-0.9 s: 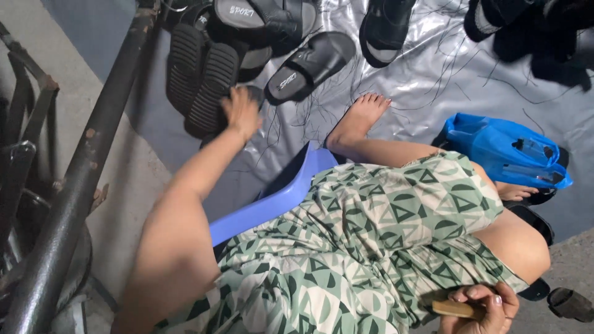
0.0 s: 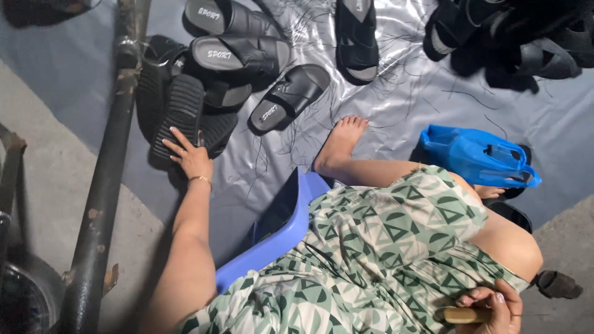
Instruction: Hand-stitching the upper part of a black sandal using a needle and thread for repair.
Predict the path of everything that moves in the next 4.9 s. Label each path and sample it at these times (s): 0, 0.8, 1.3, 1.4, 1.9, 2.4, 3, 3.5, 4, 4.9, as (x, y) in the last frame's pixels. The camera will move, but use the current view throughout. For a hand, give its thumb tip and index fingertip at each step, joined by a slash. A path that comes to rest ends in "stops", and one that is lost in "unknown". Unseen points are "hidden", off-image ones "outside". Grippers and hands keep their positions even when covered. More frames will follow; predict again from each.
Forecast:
black SPORT slide sandal: (290, 97) (290, 97) (290, 97) (290, 97) (290, 97) (290, 97) (290, 97) (315, 102) outside (474, 282)
wooden-handled stitching awl: (464, 315) (462, 322) hidden hidden hidden hidden hidden (481, 333) outside hidden
black sandal with ridged sole: (213, 133) (213, 133) (213, 133) (213, 133) (213, 133) (116, 95) (236, 41) (297, 4) stops
black sandal with ridged sole: (180, 113) (301, 4) stops
black SPORT slide sandal: (239, 56) (239, 56) (243, 65) (249, 66) outside hidden hidden hidden hidden hidden
black cross-strap sandal: (165, 58) (165, 58) (175, 62) (184, 63) (307, 39) (331, 37) stops
left hand: (208, 161)/(198, 130) (246, 82)/(218, 72) (228, 71)/(205, 75) (234, 72)/(220, 80) (293, 36)/(292, 43) (126, 120)/(118, 121) (252, 63)/(239, 67) (321, 107)/(313, 113) outside/(516, 328) (326, 124)/(323, 123)
right hand: (501, 296)/(501, 286) (401, 180)/(413, 165) (327, 142)/(355, 117) (321, 146)/(353, 117) (321, 159)/(339, 122) (320, 161)/(343, 115) (327, 153)/(345, 121) (352, 146)/(366, 123) outside (549, 303)/(548, 294)

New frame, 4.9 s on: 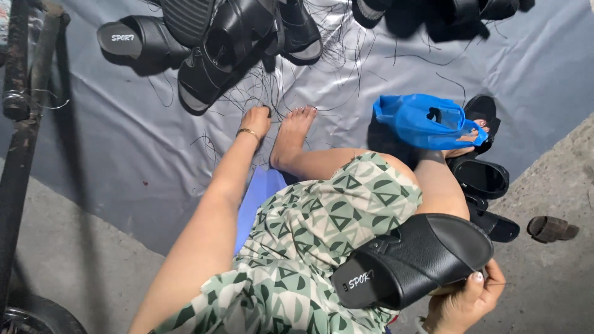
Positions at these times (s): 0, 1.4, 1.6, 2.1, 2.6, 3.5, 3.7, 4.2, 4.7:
black SPORT slide sandal: (413, 260) (423, 226) (430, 217) (428, 248) (407, 254) (422, 283) (439, 286) (424, 293) (383, 257)
black cross-strap sandal: (237, 32) (249, 34) (279, 36) stops
left hand: (267, 119)/(265, 119) (216, 42)/(213, 54) (248, 56)/(243, 67) (230, 43)/(225, 44) (220, 49)/(216, 48) (376, 305)/(388, 275) outside/(405, 305) outside/(415, 318) (344, 264)/(339, 266)
right hand: (479, 272)/(485, 260) (272, 147)/(279, 113) (270, 152)/(280, 110) (447, 242)/(459, 236) (481, 239)/(472, 237) (495, 279)/(503, 259) (513, 273)/(516, 252) (452, 267)/(446, 257) (411, 297)/(411, 286)

